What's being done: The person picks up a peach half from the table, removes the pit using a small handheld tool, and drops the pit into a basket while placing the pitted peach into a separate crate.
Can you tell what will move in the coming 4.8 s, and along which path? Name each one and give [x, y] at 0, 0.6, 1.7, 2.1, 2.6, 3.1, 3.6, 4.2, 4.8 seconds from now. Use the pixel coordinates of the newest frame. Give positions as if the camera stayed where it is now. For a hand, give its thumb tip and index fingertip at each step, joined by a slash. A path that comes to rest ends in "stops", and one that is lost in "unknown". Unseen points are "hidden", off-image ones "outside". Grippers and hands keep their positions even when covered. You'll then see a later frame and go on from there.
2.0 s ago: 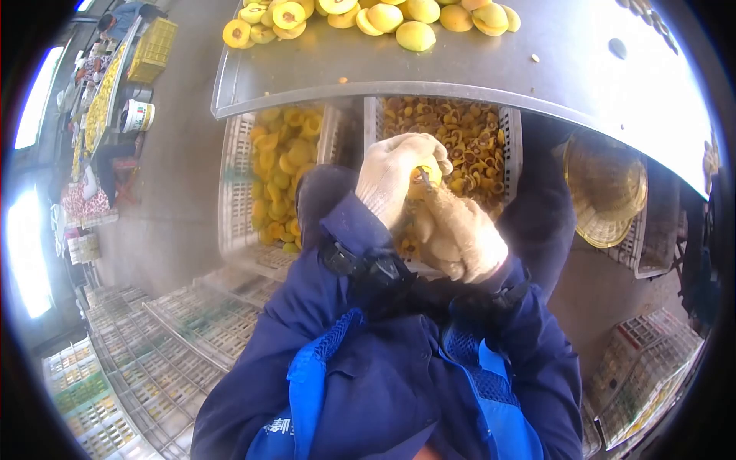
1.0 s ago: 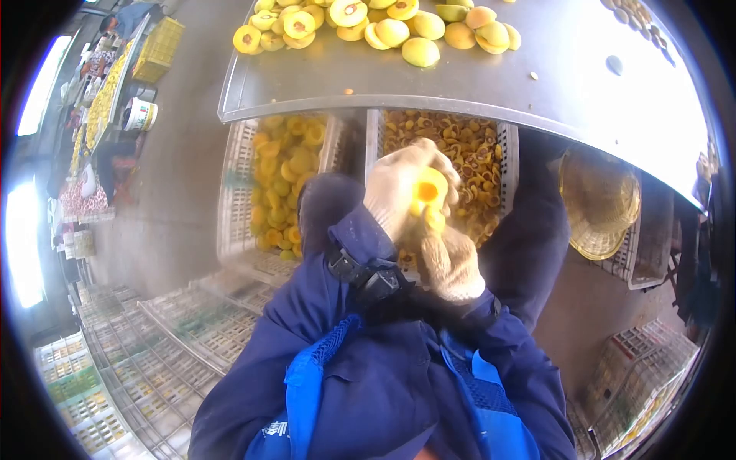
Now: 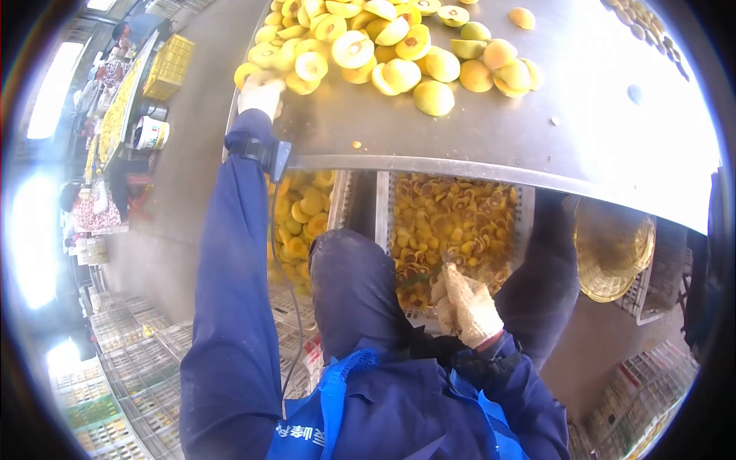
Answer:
small metal pitting tool: [444, 260] [445, 268] [410, 293] [400, 295] [404, 291] [410, 289] [408, 289] [405, 294] hidden
yellow peach half: [246, 76] [246, 76] [403, 273] [392, 270] [401, 286] [408, 283] [405, 283] [408, 275] [412, 269]
yellow peach half: hidden [302, 100] [344, 130] stops
left hand: [281, 76]/[275, 79] [296, 92]/[299, 95] [383, 264]/[407, 248] [362, 260]/[398, 242] [373, 283]/[402, 273] [382, 283]/[405, 267] [380, 287]/[399, 269] [395, 268]/[414, 264] [393, 254]/[410, 253]
right hand: [453, 268]/[438, 297] [446, 277]/[439, 294] [404, 330]/[400, 311] [398, 326]/[395, 308] [396, 321]/[395, 301] [397, 321]/[394, 301] [398, 317]/[392, 303] [407, 305]/[390, 337] [415, 299]/[399, 335]

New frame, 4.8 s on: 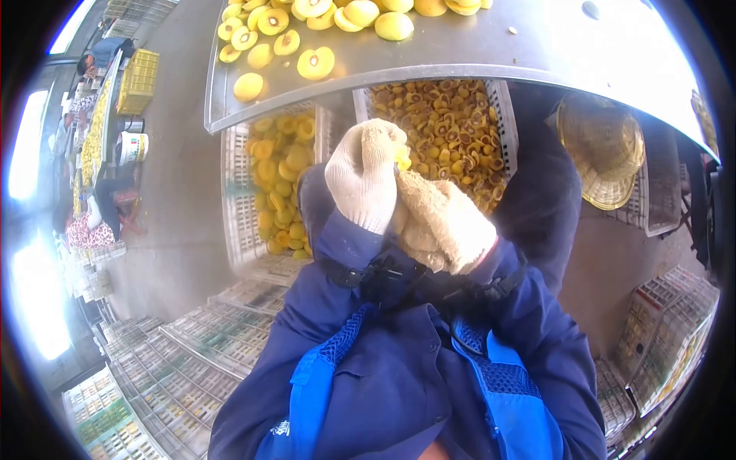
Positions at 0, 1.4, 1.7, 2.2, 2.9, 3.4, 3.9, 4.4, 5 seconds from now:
small metal pitting tool: hidden hidden hidden hidden [410, 198] [417, 190] [417, 156] [351, 140] [380, 149]
yellow peach half: [401, 159] [418, 174] [419, 179] [420, 186] [415, 184] [355, 179] hidden hidden hidden
yellow peach half: [248, 86] [248, 86] [248, 86] [248, 86] [248, 86] [248, 86] [247, 80] [338, 142] [345, 133]
left hand: [375, 125]/[395, 136] [416, 152]/[421, 154] [423, 156]/[422, 158] [414, 159]/[427, 171] [404, 146]/[425, 167] [347, 147]/[367, 158] [260, 71]/[256, 69] [314, 119]/[357, 111] [298, 126]/[346, 102]
right hand: [409, 174]/[402, 226] [422, 193]/[417, 229] [424, 207]/[418, 234] [416, 205]/[412, 242] [423, 204]/[415, 245] [426, 207]/[428, 225] [424, 166]/[421, 206] [356, 181]/[357, 171] [378, 197]/[372, 192]

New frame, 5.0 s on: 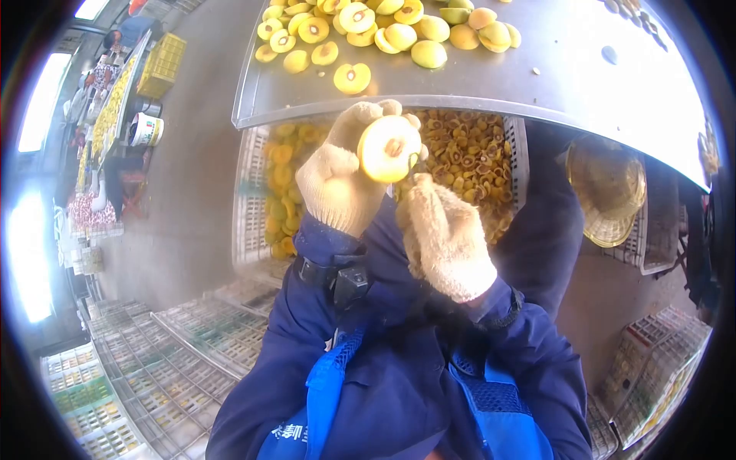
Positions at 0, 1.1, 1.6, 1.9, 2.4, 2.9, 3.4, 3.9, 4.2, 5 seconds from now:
small metal pitting tool: [414, 168] [400, 178] [412, 199] [420, 201] [432, 191] [443, 180] [433, 160] [403, 182] [407, 179] [439, 180]
yellow peach half: [389, 148] [398, 177] [420, 194] [430, 193] [390, 198] hidden hidden hidden hidden hidden
yellow peach half: [352, 78] [352, 78] [352, 78] [352, 78] [352, 78] [360, 80] [399, 167] [406, 174] [414, 176] [434, 184]
left hand: [348, 135]/[392, 120] [397, 141]/[420, 158] [428, 170]/[432, 187] [427, 168]/[443, 178] [402, 175]/[409, 187] [368, 70]/[365, 56] [367, 131]/[401, 127] [386, 153]/[409, 153] [399, 139]/[420, 143] [422, 154]/[442, 166]
right hand: [407, 212]/[401, 207] [409, 194]/[402, 236] [421, 206]/[418, 245] [433, 206]/[417, 233] [428, 226]/[448, 224] [444, 196]/[438, 213] [423, 197]/[419, 178] [398, 215]/[398, 206] [406, 201]/[408, 214] [447, 207]/[425, 231]

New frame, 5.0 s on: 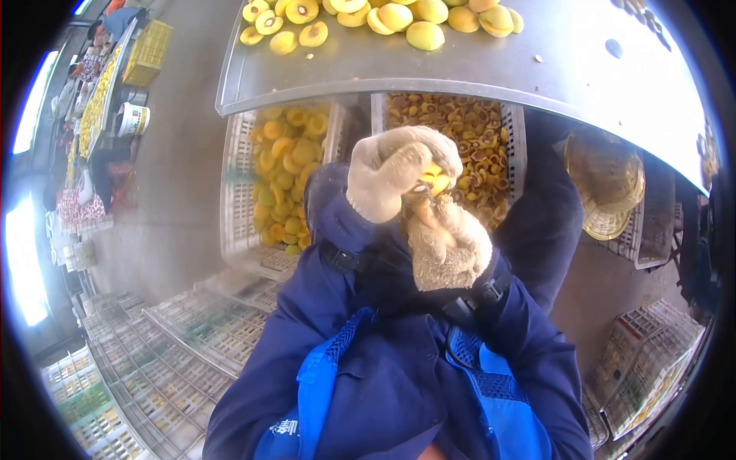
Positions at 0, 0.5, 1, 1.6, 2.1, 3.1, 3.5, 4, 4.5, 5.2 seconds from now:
small metal pitting tool: [436, 170] [450, 170] [426, 164] [381, 154] [394, 148] hidden hidden [436, 137] [391, 130] [412, 158]
yellow peach half: [283, 43] [282, 39] [334, 96] [384, 145] [393, 144] [418, 167] [296, 140] hidden hidden hidden
yellow peach half: [313, 34] [313, 34] [313, 34] [313, 34] [313, 34] [313, 34] [313, 34] [327, 38] [389, 124] [425, 132]
left hand: [420, 146]/[442, 159] [289, 40]/[276, 33] [313, 68]/[341, 65] [375, 120]/[394, 129] [378, 111]/[403, 119] [400, 136]/[424, 151] [297, 101]/[288, 92] [331, 34]/[340, 26] [361, 87]/[395, 95] [405, 98]/[435, 124]
right hand: [445, 202]/[420, 227] [455, 177]/[447, 213] [395, 168]/[388, 158] [384, 198]/[373, 177] [412, 165]/[395, 214] [428, 185]/[406, 206] [455, 180]/[450, 211] [440, 163]/[433, 159] [387, 170]/[381, 135] [436, 162]/[416, 192]

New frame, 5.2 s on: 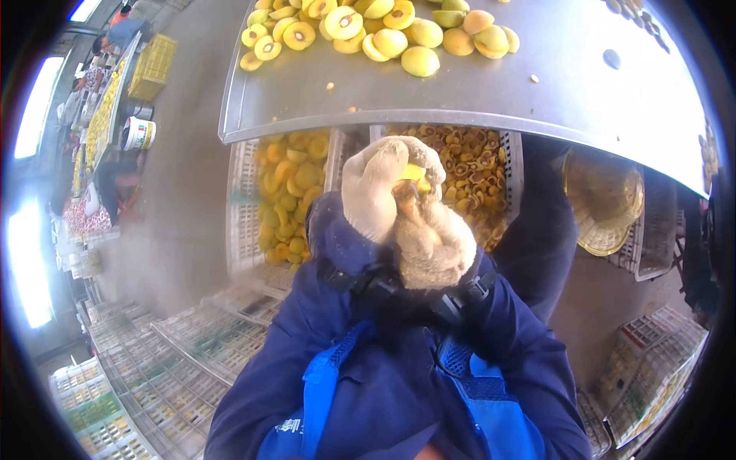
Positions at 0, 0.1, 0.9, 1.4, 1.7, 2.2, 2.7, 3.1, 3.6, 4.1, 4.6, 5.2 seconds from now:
small metal pitting tool: [402, 198] [404, 200] [378, 180] [362, 168] [374, 173] [372, 174] [391, 181] [406, 188] [409, 181] [411, 174] [414, 168] [386, 183]
yellow peach half: [299, 36] [299, 36] [297, 73] [358, 164] [373, 169] [374, 171] [391, 175] [404, 179] [408, 199] hidden hidden hidden
yellow peach half: [268, 48] [268, 48] [268, 48] [268, 48] [268, 48] [268, 48] [268, 48] [268, 48] [268, 48] [268, 48] [321, 91] [386, 183]
left hand: [392, 144]/[424, 165] [396, 133]/[423, 160] [298, 65]/[306, 63] [326, 130]/[362, 133] [349, 141]/[372, 140] [349, 141]/[374, 145] [372, 133]/[404, 153] [376, 139]/[414, 157] [410, 165]/[415, 187] [256, 104]/[251, 100] [316, 75]/[323, 73] [359, 155]/[387, 148]
right hand: [425, 201]/[406, 229] [418, 210]/[404, 241] [421, 197]/[421, 202] [367, 201]/[360, 191] [375, 205]/[378, 204] [375, 203]/[381, 205] [403, 189]/[398, 239] [419, 194]/[398, 209] [405, 218]/[414, 246] [441, 215]/[444, 210] [421, 189]/[416, 190] [382, 208]/[379, 205]

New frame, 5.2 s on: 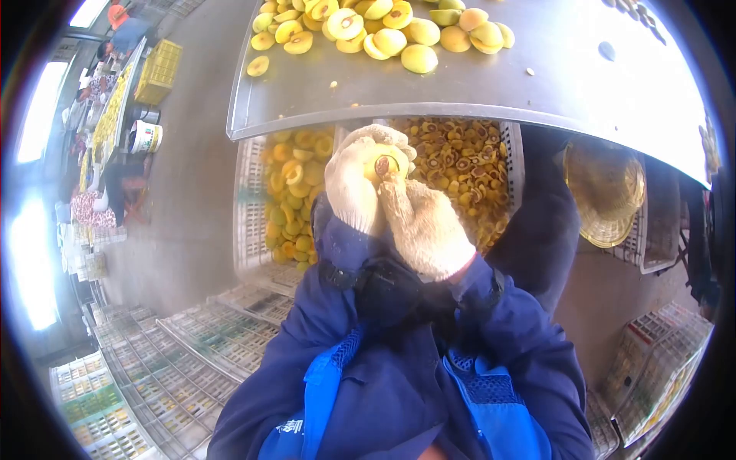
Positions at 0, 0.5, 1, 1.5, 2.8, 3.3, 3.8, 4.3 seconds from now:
small metal pitting tool: [386, 168] [385, 167] hidden hidden hidden [387, 179] [426, 196] [451, 174]
yellow peach half: [385, 164] [395, 166] [402, 166] hidden hidden hidden hidden hidden
yellow peach half: [258, 66] [258, 66] [258, 66] [258, 66] [274, 93] [386, 171] [372, 168] hidden
left hand: [360, 141]/[387, 135] [379, 145]/[396, 144] [388, 134]/[408, 142] [420, 171]/[419, 185] [276, 89]/[279, 88] [350, 133]/[393, 142] [365, 137]/[378, 151] [314, 42]/[308, 44]
right hand: [383, 191]/[381, 190] [385, 189]/[380, 186] [403, 175]/[401, 214] [409, 196]/[405, 231] [440, 188]/[436, 206] [382, 214]/[380, 208] [436, 195]/[420, 228] [455, 179]/[449, 210]

